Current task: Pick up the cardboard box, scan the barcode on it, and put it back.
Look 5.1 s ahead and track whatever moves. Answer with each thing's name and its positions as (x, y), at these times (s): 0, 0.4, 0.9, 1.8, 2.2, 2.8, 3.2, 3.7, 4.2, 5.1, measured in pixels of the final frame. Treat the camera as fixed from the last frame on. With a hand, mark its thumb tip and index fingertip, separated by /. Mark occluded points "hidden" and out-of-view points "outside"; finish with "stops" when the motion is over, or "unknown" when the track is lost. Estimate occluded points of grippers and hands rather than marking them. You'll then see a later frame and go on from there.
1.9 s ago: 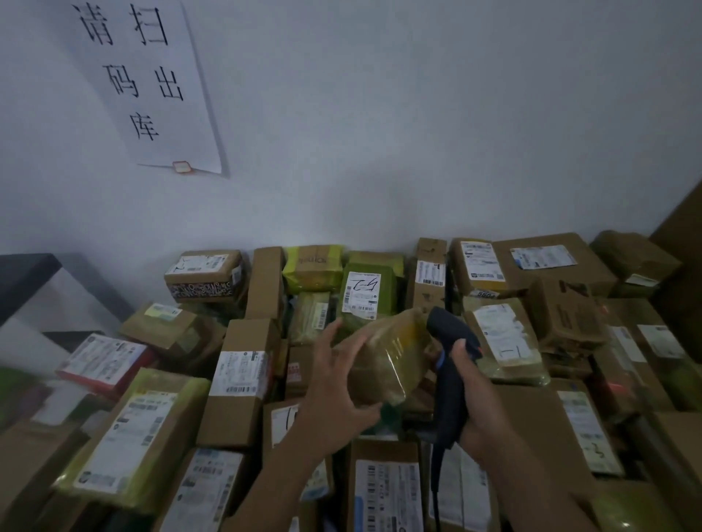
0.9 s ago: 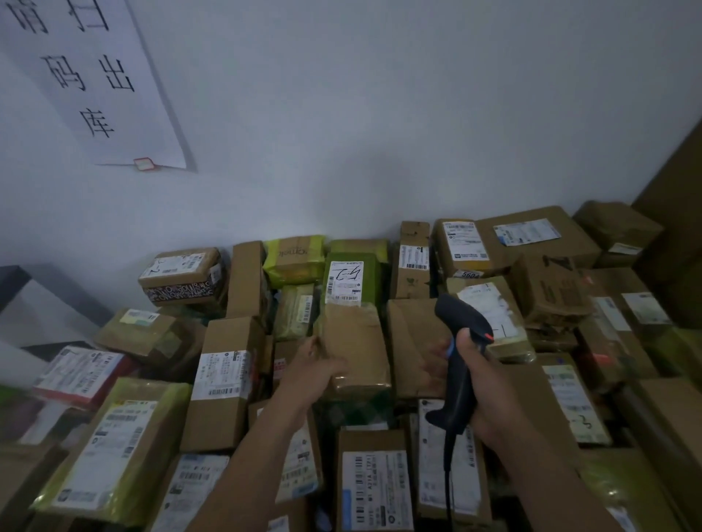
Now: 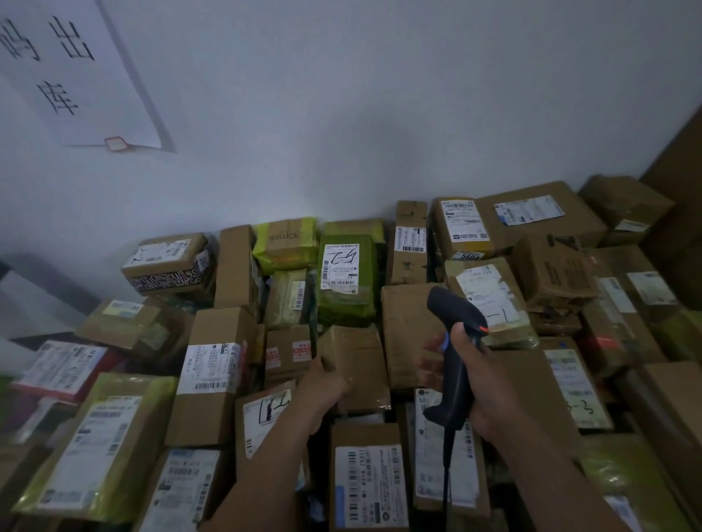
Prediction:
black handheld barcode scanner: (456, 351) (454, 354) (461, 375) (466, 367) (432, 324) (418, 307) (420, 308) (419, 313) (434, 408) (519, 345)
small brown box with blue-marked label: (369, 478) (369, 478) (369, 478) (343, 369) (351, 358) (347, 363) stops
green wrapped box marked 5-2: (347, 276) (347, 276) (347, 276) (347, 276) (347, 276) (343, 272) (350, 267) (322, 257) (270, 344) (295, 387)
left hand: (351, 381)/(337, 360) (355, 384)/(333, 336) (347, 398)/(342, 380) (371, 367)/(292, 330) (378, 351)/(318, 316) (354, 292)/(331, 287) (348, 291)/(313, 279) (306, 292)/(280, 257) (246, 345)/(228, 295) (273, 347)/(258, 318)
right hand: (451, 328)/(434, 333) (448, 328)/(430, 337) (448, 350)/(431, 354) (442, 342)/(446, 372) (409, 301)/(417, 335) (401, 283)/(400, 293) (409, 282)/(399, 302) (396, 303)/(410, 332) (393, 398)/(414, 420) (456, 288)/(464, 343)

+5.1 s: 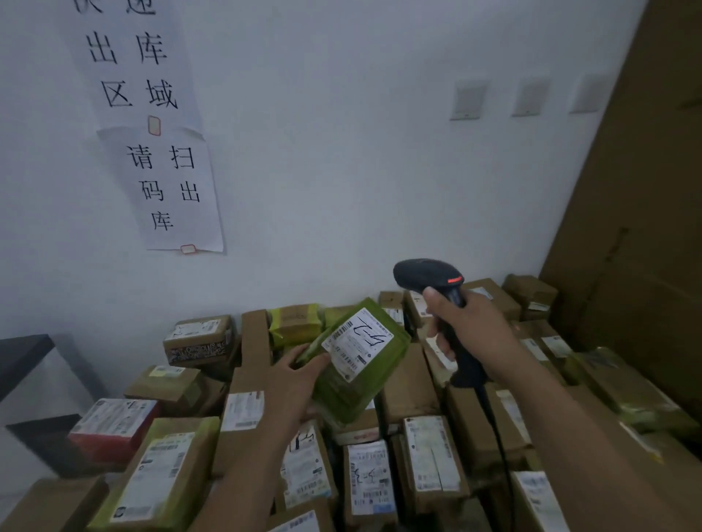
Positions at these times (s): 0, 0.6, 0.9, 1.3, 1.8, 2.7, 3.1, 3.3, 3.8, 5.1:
black handheld barcode scanner: (448, 310) (422, 296) (393, 318) (394, 314) (395, 317) (399, 344) (390, 354) (396, 359) (386, 376) (410, 315)
green wrapped box marked 5-2: (353, 356) (407, 329) (404, 322) stops
small pale tape-wrapped box: hidden (347, 353) (347, 353) (348, 358) (340, 326) (352, 310) (336, 317) (302, 319) (286, 349) (342, 329)
left hand: (328, 354)/(313, 342) (387, 344)/(384, 362) (349, 343)/(337, 339) (371, 365)/(333, 343) (353, 337)/(322, 315) (355, 339)/(331, 313) (332, 341)/(312, 326) (288, 332)/(268, 324) (267, 344)/(241, 333) (354, 348)/(322, 330)
right hand: (423, 289)/(429, 317) (407, 278)/(408, 297) (380, 301)/(380, 317) (384, 298)/(380, 316) (387, 300)/(382, 317) (401, 321)/(380, 327) (381, 328)/(372, 336) (371, 350)/(382, 368) (363, 370)/(373, 384) (399, 297)/(399, 315)

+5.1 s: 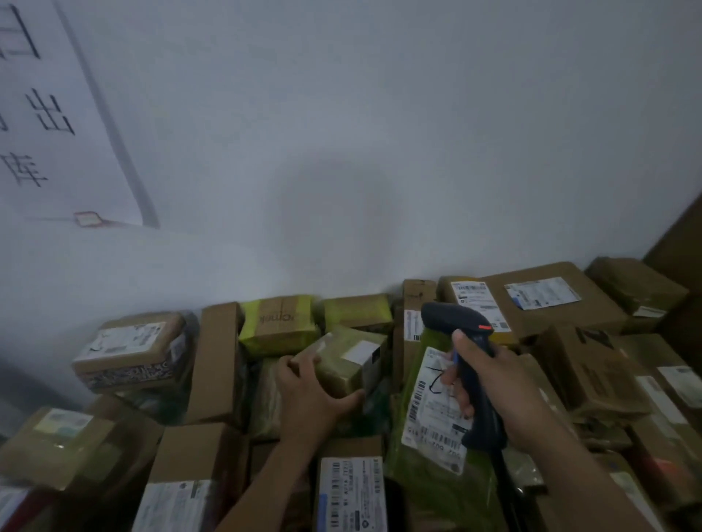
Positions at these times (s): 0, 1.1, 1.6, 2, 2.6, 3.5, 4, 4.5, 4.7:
black handheld barcode scanner: (469, 367) (485, 399) (529, 415) (466, 369) (450, 377) (443, 377) (455, 379) (461, 377) (460, 376)
green wrapped box marked 5-2: (442, 422) (442, 422) (455, 439) (360, 359) (352, 355) (354, 372) (360, 388) stops
small pale tape-wrapped box: (343, 360) (357, 381) (354, 387) hidden hidden hidden hidden hidden hidden
brown box with yellow-taped ends: (356, 313) (356, 313) (356, 313) (356, 313) (356, 313) (356, 313) (372, 312) (367, 319) (367, 319)
left hand: (362, 392)/(313, 353) (356, 405)/(335, 385) (445, 412)/(424, 366) (341, 356)/(316, 330) (322, 359)/(304, 338) (340, 391)/(323, 355) (381, 319)/(376, 298) (380, 343)/(371, 303) (375, 338)/(373, 309)
right hand: (450, 332)/(446, 361) (462, 361)/(460, 389) (508, 376)/(494, 395) (454, 340)/(440, 355) (435, 350)/(431, 371) (425, 347)/(423, 368) (441, 348)/(433, 371) (450, 348)/(437, 373) (450, 348)/(436, 371)

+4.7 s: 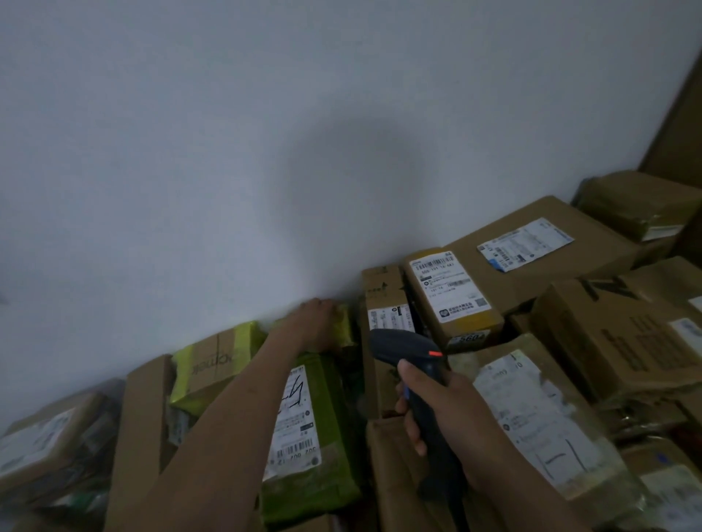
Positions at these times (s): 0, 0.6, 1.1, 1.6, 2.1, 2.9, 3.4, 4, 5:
black handheld barcode scanner: (423, 400) (438, 411) outside hidden hidden hidden outside (440, 470) (439, 479)
brown box with yellow-taped ends: (329, 328) (247, 312) hidden hidden hidden hidden outside (260, 325) (293, 331)
left hand: (340, 349)/(334, 313) (283, 332)/(218, 246) outside/(62, 477) outside outside outside outside/(158, 505) (276, 348)/(250, 303) (303, 371)/(251, 280)
right hand: (399, 367)/(394, 396) (414, 376)/(399, 396) outside unknown

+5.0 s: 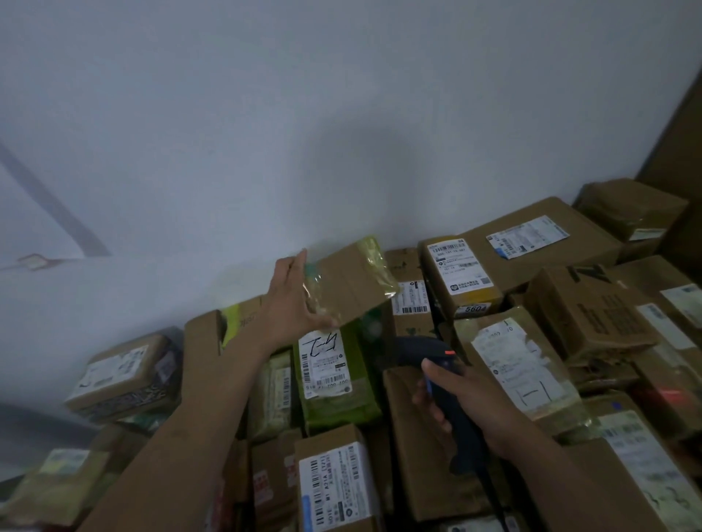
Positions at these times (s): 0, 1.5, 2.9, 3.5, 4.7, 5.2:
black handheld barcode scanner: (444, 395) (444, 394) (442, 394) (442, 393) (423, 425) outside
brown box with yellow-taped ends: (347, 282) (345, 293) (339, 282) (333, 283) (340, 301) (340, 301)
left hand: (341, 322)/(302, 249) (337, 289)/(322, 295) (320, 311)/(306, 264) (311, 313)/(301, 271) (329, 380)/(319, 367) outside
right hand: (423, 363)/(417, 390) (422, 362)/(419, 389) (421, 359)/(415, 392) (422, 363)/(415, 394) (388, 397)/(399, 427) outside

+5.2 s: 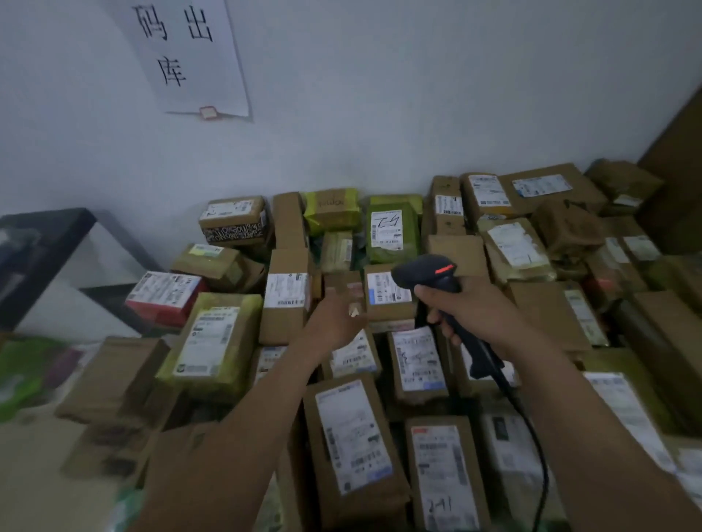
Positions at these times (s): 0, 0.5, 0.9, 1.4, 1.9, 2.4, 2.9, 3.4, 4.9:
black handheld barcode scanner: (443, 305) (444, 445) (427, 462) (459, 434) (443, 434) (478, 456) (514, 479) (565, 452) (524, 466)
brown box with large white label: (354, 444) (342, 470) (354, 468) (385, 473) (276, 436) (313, 451) (358, 464) (467, 497) (496, 516)
slim brown box marked 2-3: hidden hidden hidden outside outside outside outside outside (392, 481)
left hand: (366, 313)/(367, 305) (366, 446)/(341, 396) (359, 483)/(321, 447) (375, 468)/(328, 419) (266, 434)/(226, 374) (275, 421)/(248, 366) (310, 430)/(274, 373) (408, 458)/(401, 457) (380, 483)/(346, 442)
right hand: (413, 286)/(427, 309) (410, 424)/(415, 436) (396, 444)/(399, 452) (438, 428)/(423, 419) (417, 450)/(424, 447) (455, 477)/(466, 475) (491, 498)/(511, 509) (536, 454)/(541, 468) (492, 462)/(483, 447)

